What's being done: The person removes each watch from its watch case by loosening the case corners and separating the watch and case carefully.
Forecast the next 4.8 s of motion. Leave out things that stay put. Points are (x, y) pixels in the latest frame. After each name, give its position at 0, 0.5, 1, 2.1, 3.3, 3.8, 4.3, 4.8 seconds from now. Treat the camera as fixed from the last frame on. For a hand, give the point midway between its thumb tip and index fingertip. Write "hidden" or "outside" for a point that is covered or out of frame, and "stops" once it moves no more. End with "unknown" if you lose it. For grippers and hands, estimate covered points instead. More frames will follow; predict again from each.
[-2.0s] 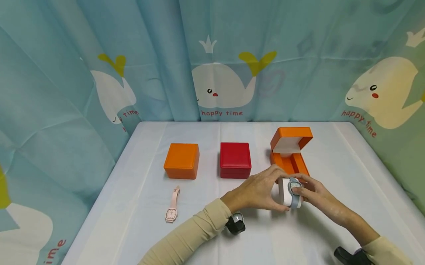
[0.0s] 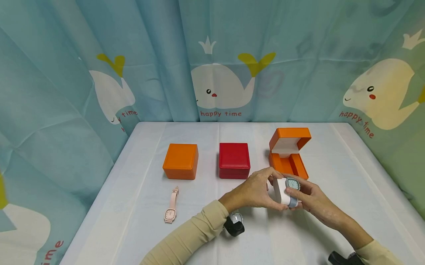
blue wristwatch: (293, 186) (293, 187) (296, 189) (301, 207) (302, 209) stops
right hand: (285, 184) (286, 185) (288, 186) (294, 194) (295, 197) (296, 199) (299, 191) (291, 186)

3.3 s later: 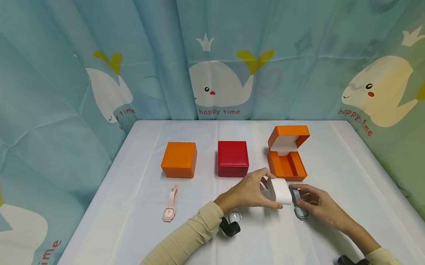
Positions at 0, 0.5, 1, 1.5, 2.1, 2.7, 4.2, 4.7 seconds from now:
white watch cushion: (280, 191) (281, 192) (281, 191) (282, 191) (287, 181) (291, 165) (290, 163) (288, 164)
left hand: (279, 194) (279, 194) (279, 195) (280, 194) (279, 184) (280, 188) (276, 195) (275, 197)
right hand: (294, 195) (294, 197) (298, 190) (289, 184) (294, 177) (297, 162) (293, 156) (290, 159)

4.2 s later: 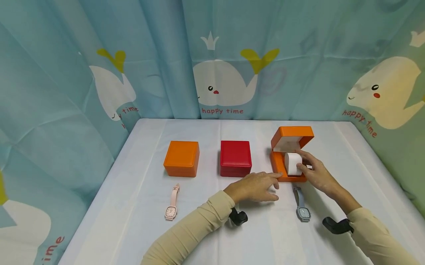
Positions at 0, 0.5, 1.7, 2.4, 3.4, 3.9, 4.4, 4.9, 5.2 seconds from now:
right hand: (296, 157) (293, 159) (291, 163) (291, 168) (285, 129) (287, 135) (287, 138) (288, 140) (288, 142)

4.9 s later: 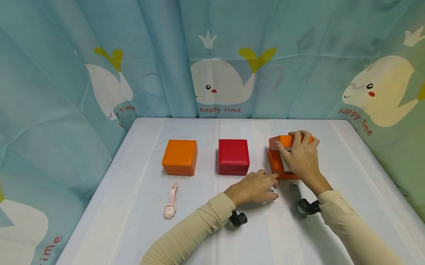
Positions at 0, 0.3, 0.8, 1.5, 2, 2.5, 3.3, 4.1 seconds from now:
right hand: (286, 139) (286, 140) (287, 144) (287, 148) (287, 152) (285, 154) (285, 159) (283, 162)

